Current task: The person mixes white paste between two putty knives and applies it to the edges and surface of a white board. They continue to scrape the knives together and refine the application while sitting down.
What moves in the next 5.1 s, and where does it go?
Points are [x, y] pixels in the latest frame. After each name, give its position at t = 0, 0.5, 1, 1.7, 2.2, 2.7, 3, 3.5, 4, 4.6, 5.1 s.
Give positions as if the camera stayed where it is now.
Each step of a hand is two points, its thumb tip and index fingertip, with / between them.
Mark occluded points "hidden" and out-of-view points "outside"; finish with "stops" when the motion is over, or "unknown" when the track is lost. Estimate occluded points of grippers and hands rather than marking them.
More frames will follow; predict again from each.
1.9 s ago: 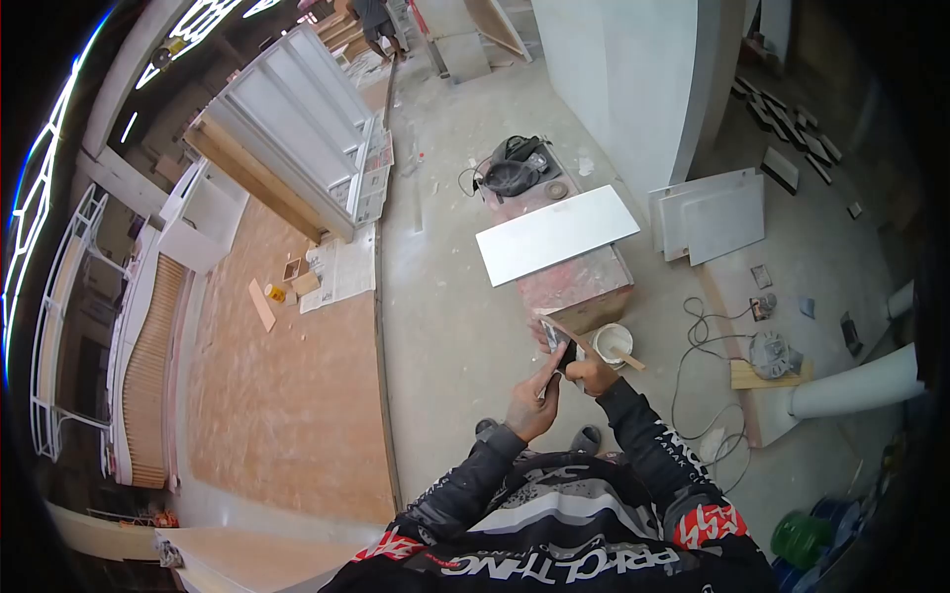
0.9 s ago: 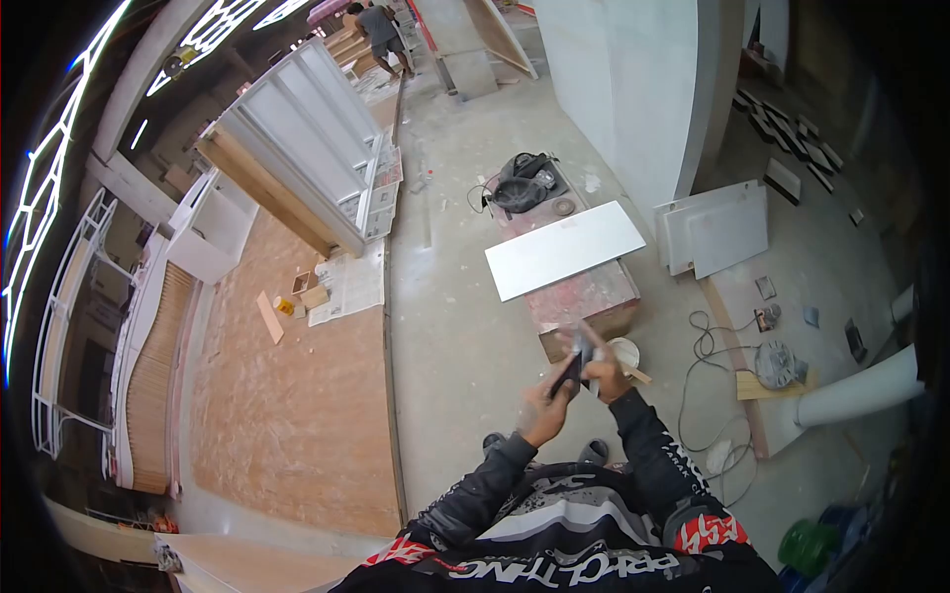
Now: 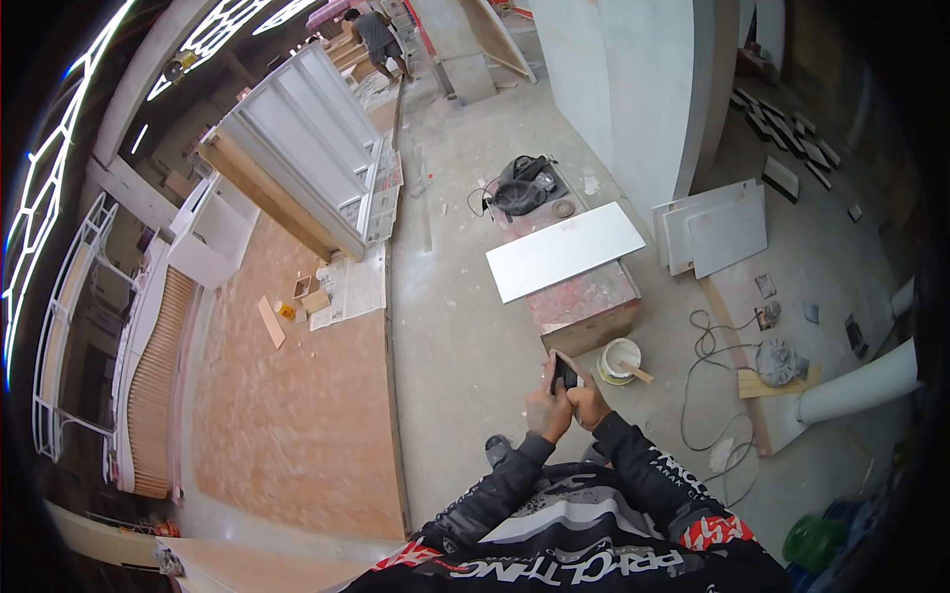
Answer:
metal putty knife: [561, 374] [566, 375] [550, 367] [572, 379] [569, 384] [567, 394] [571, 393] [548, 404] [511, 389] [506, 423] [559, 391]
metal putty knife: [574, 372] [581, 370] [565, 364] [589, 373] [582, 388] [588, 390] [593, 380] [609, 387] [599, 400] [580, 401] [596, 414]
left hand: [561, 382]/[556, 359] [564, 386]/[565, 360] [550, 374]/[544, 346] [572, 388]/[575, 363] [568, 392]/[566, 370] [565, 398]/[569, 373] [567, 396]/[566, 371] [552, 408]/[556, 384] [503, 382]/[509, 389] [505, 420]/[509, 433] [553, 378]/[563, 387]
right hand: [568, 396]/[554, 355] [577, 392]/[562, 348] [562, 388]/[542, 344] [593, 395]/[580, 354] [574, 408]/[573, 364] [592, 403]/[576, 366] [590, 399]/[576, 358] [607, 380]/[603, 391] [602, 396]/[604, 387] [582, 399]/[584, 391] [606, 404]/[609, 401]

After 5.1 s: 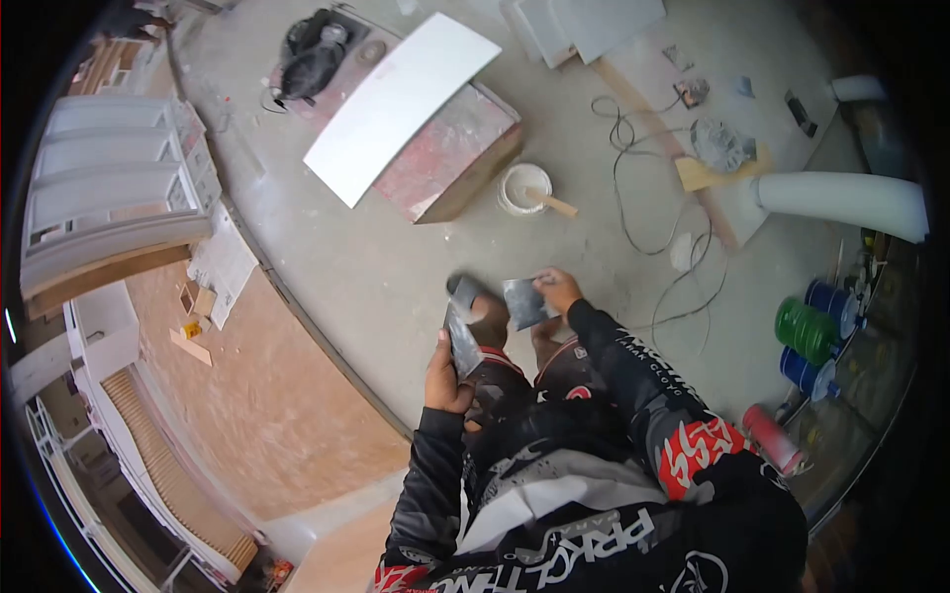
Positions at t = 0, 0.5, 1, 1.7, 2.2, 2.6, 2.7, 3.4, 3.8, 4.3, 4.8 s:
metal putty knife: [462, 342] [491, 262] [491, 254] [492, 240] [502, 205] [520, 199] [521, 200] [514, 178] [526, 183] [514, 202] [322, 199]
metal putty knife: [525, 302] [558, 231] [556, 204] [571, 200] [579, 222] [544, 229] [531, 235] [551, 232] [547, 200] [546, 206] [298, 186]
wooden stirring stick: [551, 202] [551, 202] [532, 181] [551, 181] [557, 185] [536, 192] [529, 195] [561, 193] stops
left hand: [446, 331]/[465, 331] [484, 252]/[486, 257] [488, 245]/[489, 249] [485, 232]/[485, 236] [498, 198]/[499, 200] [512, 188]/[519, 193] [515, 189]/[522, 195] [509, 188]/[516, 176] [512, 212]/[524, 189] [496, 236]/[519, 215] [298, 196]/[316, 187]
right hand: [532, 286]/[535, 277] [556, 208]/[558, 213] [541, 191]/[530, 182] [554, 172]/[556, 177] [572, 188]/[575, 188] [548, 210]/[546, 198] [538, 215]/[537, 202] [552, 211]/[554, 213] [559, 193]/[547, 191] [557, 191]/[530, 185] [309, 212]/[295, 194]

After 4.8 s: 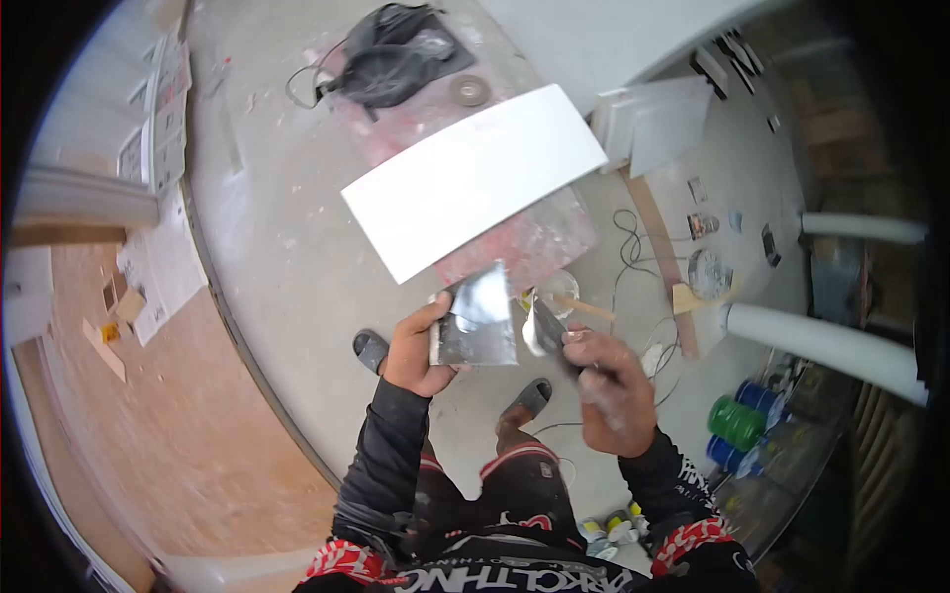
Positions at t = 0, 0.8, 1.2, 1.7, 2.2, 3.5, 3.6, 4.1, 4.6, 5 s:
metal putty knife: [478, 316] [409, 134] [400, 125] [404, 135] [426, 44] [362, 124] [361, 125] [362, 121] [362, 131] [346, 158]
metal putty knife: [549, 335] [516, 136] [562, 101] [502, 137] [507, 120] [556, 90] [556, 89] [557, 91] [534, 94] [495, 109]
left hand: [433, 294]/[463, 290] [382, 173]/[411, 129] [389, 126]/[398, 131] [385, 124]/[391, 135] [421, 35]/[434, 41] [362, 115]/[368, 123] [360, 116]/[368, 123] [362, 112]/[369, 119] [361, 123]/[368, 130] [343, 149]/[352, 152]
right hand: [567, 384]/[568, 360] [533, 147]/[510, 129] [567, 106]/[566, 102] [490, 150]/[495, 131] [512, 138]/[505, 114] [557, 100]/[556, 89] [556, 99]/[558, 87] [559, 100]/[563, 89] [542, 105]/[533, 91] [501, 121]/[497, 106]

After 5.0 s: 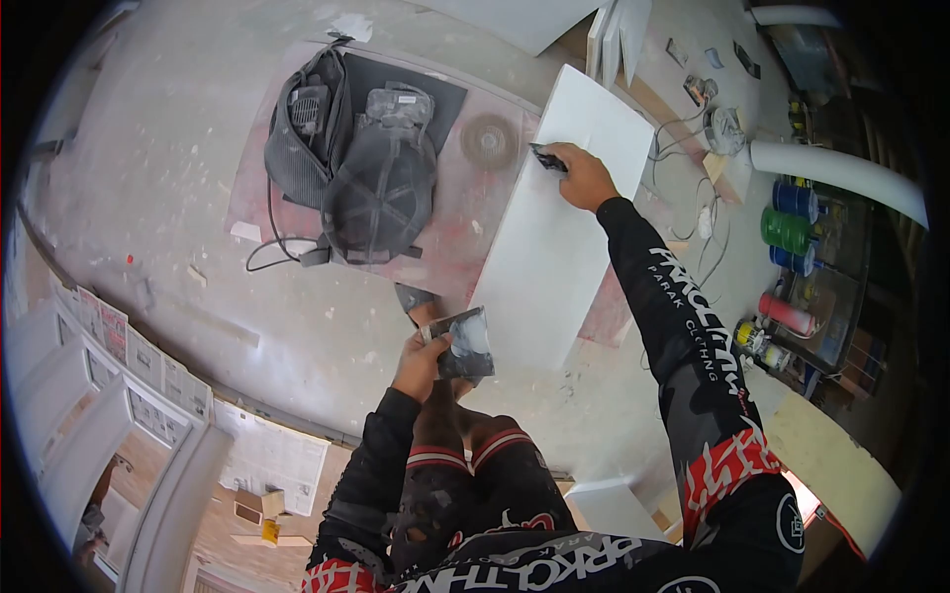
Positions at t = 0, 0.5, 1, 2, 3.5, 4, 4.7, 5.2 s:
metal putty knife: [460, 344] [435, 393] [427, 383] [525, 245] [461, 310] [461, 370] [438, 408] [520, 376]
metal putty knife: [548, 159] [494, 290] [500, 382] [627, 165] [596, 113] [558, 203] [506, 384] [556, 407]
left hand: [447, 337]/[454, 329] [413, 394]/[422, 380] [403, 386]/[411, 371] [493, 274]/[531, 247] [453, 323]/[460, 305] [432, 367]/[448, 359] [407, 410]/[422, 398] [500, 360]/[520, 354]
right hand: [568, 176]/[546, 154] [510, 302]/[494, 283] [501, 402]/[488, 388] [639, 183]/[639, 176] [618, 130]/[593, 106] [587, 222]/[557, 198] [513, 398]/[497, 386] [549, 425]/[546, 421]

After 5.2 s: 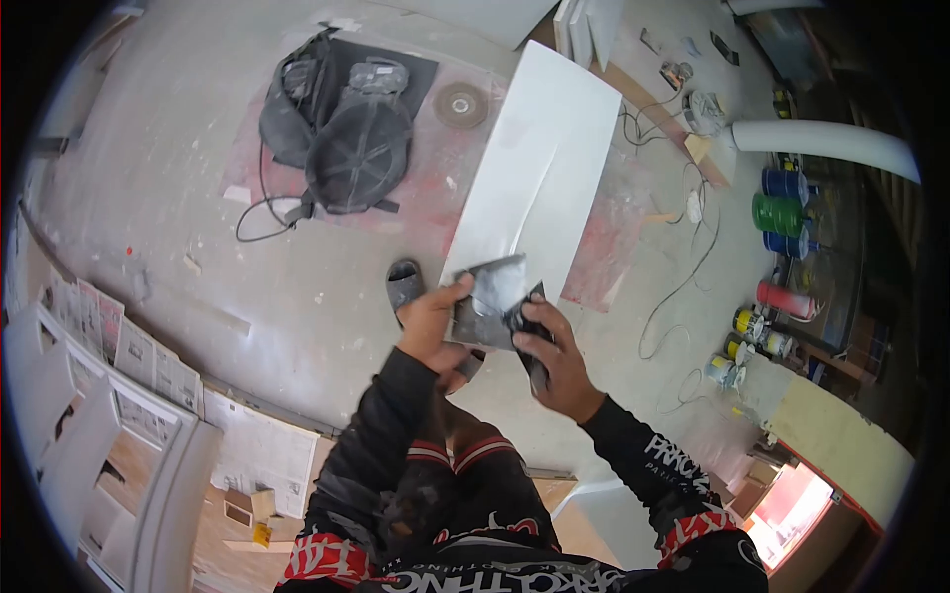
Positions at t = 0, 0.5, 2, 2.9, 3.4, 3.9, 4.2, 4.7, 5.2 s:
metal putty knife: [490, 301] [517, 177] [427, 241] [446, 306] [432, 333] [518, 321] [560, 187] [493, 220] [460, 220]
metal putty knife: [528, 326] [610, 150] [579, 73] [533, 204] [508, 336] [552, 348] [576, 259] [609, 89] [589, 93]
left hand: [467, 281]/[490, 279] [496, 206]/[530, 174] [421, 247]/[426, 235] [407, 299]/[429, 292] [395, 331]/[414, 318] [498, 308]/[504, 293] [537, 199]/[551, 176] [475, 245]/[499, 214] [451, 235]/[463, 215]
right hand: [525, 354]/[516, 336] [627, 156]/[620, 148] [592, 87]/[583, 69] [550, 223]/[528, 206] [510, 352]/[500, 335] [555, 371]/[547, 352] [597, 265]/[586, 246] [610, 96]/[605, 81] [600, 107]/[595, 86]

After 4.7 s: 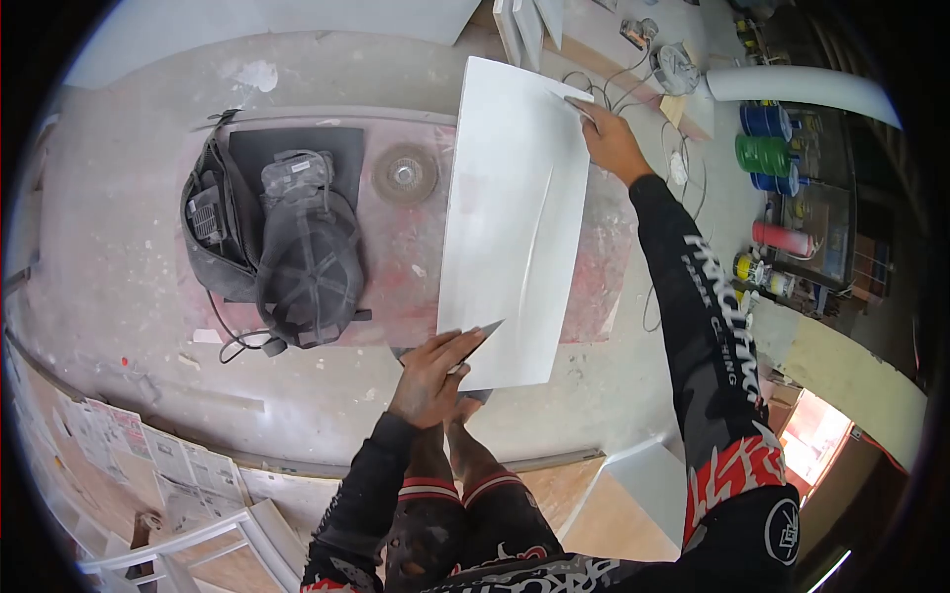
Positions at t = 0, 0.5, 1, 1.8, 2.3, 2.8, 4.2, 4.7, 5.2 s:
metal putty knife: [475, 339] [439, 342] [418, 364] [461, 404] [465, 445] [512, 445] [485, 315] [504, 352] [492, 421]
metal putty knife: [582, 111] [556, 112] [550, 87] [534, 220] [523, 384] [583, 483] [571, 90] [545, 159] [548, 305]
left hand: [462, 370]/[480, 334] [435, 364]/[440, 335] [424, 368]/[428, 343] [429, 411]/[443, 398] [442, 452]/[450, 436] [494, 450]/[496, 434] [445, 306]/[464, 296] [470, 347]/[484, 334] [464, 429]/[475, 409]
right hand: [586, 122]/[575, 100] [573, 129]/[562, 101] [562, 97]/[555, 81] [557, 235]/[536, 214] [528, 397]/[515, 384] [591, 489]/[583, 493] [573, 106]/[571, 87] [575, 175]/[546, 152] [558, 319]/[540, 300]

